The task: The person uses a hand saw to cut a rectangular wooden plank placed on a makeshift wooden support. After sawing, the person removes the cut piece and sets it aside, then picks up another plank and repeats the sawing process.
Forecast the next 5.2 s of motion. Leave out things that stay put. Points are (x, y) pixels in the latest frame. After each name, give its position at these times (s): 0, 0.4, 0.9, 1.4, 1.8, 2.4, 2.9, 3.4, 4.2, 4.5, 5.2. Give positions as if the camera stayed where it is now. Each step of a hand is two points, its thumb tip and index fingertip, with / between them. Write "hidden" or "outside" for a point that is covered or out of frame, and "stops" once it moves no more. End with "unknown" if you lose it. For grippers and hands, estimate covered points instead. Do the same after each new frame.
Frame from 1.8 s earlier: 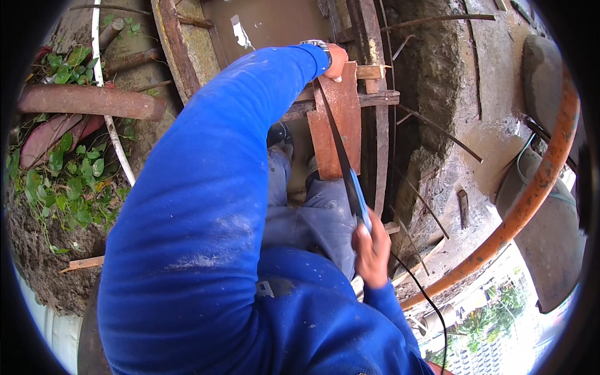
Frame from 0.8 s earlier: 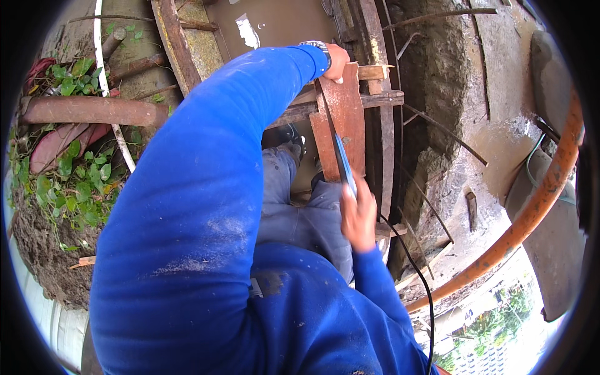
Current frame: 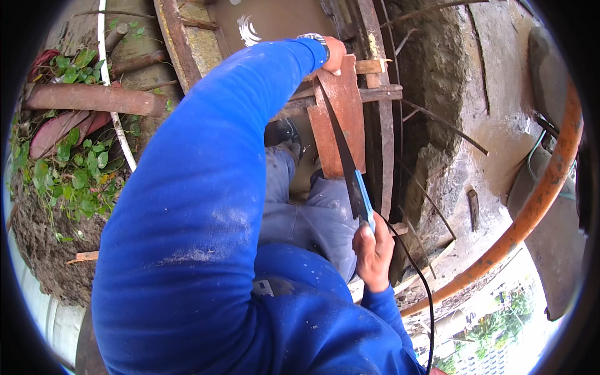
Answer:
hand saw with blue handle: (352, 173) (334, 129) (333, 115) (331, 101) (331, 98) (351, 170) (339, 147) (335, 133) (332, 104) (345, 151) (330, 98)
reddish-brown notched plank: (338, 117) (338, 115) (340, 114) (342, 113) (341, 114) (336, 108) (336, 108) (336, 109) (340, 105) stops
left hand: (335, 75)/(336, 58) (335, 75)/(336, 58) (336, 75)/(338, 58) (337, 75)/(339, 57) (339, 76)/(342, 58) (331, 65)/(332, 50) (331, 67)/(331, 50) (333, 67)/(332, 52) (337, 64)/(334, 50) (335, 65)/(331, 52) (300, 104)/(296, 102)
right hand: (360, 218)/(359, 202) (343, 160)/(343, 150) (340, 145)/(340, 137) (336, 131)/(337, 123) (342, 124)/(339, 122) (361, 215)/(359, 199) (353, 186)/(353, 176) (346, 166)/(347, 157) (342, 134)/(342, 139) (355, 185)/(355, 171) (339, 118)/(340, 114)

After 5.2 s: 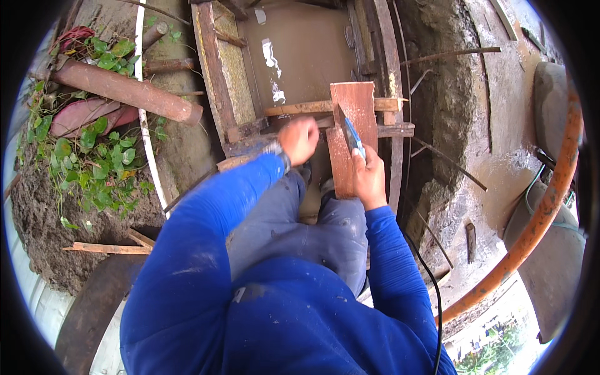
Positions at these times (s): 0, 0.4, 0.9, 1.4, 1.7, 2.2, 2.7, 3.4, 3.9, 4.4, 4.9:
hand saw with blue handle: (349, 131) (352, 136) (475, 84) (363, 180) (346, 163) (348, 171) (341, 142) (343, 152) (433, 159) hidden hidden
reddish-brown notched plank: (354, 137) (361, 136) (342, 161) (308, 143) (314, 134) (303, 137) (298, 139) (298, 137) (306, 142) (321, 195) (377, 202)
left hand: (320, 134)/(315, 131) (347, 159)/(344, 153) (326, 173)/(319, 164) (283, 136)/(283, 123) (288, 125)/(282, 106) (313, 127)/(300, 107) (317, 132)/(305, 110) (322, 131)/(309, 110) (314, 130)/(301, 111) (301, 174)/(297, 156) (349, 165)/(347, 140)
right hand: (356, 151)/(356, 147) (354, 161)/(357, 153) (457, 165)/(456, 144) (372, 216)/(376, 199) (350, 199)/(354, 184) (363, 216)/(362, 203) (360, 170)/(359, 180) (363, 187)/(363, 198) (423, 223)/(426, 206) (512, 311)/(526, 299) unknown

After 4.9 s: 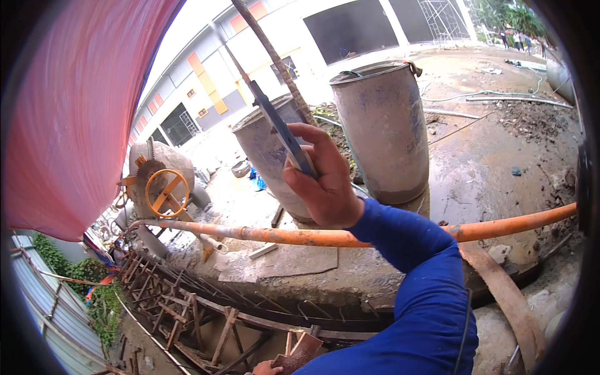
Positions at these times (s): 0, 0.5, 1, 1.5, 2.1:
hand saw with blue handle: (258, 94) (325, 301) (339, 318) (321, 331) (331, 319)
left hand: (284, 360)/(282, 358) (329, 348)/(329, 345) (338, 350)/(339, 344) (312, 360)/(313, 354) (313, 352)/(307, 347)
right hand: (287, 175)/(286, 135) (351, 311)/(347, 302) (361, 344)/(361, 337) (345, 355)/(350, 349) (330, 348)/(336, 346)

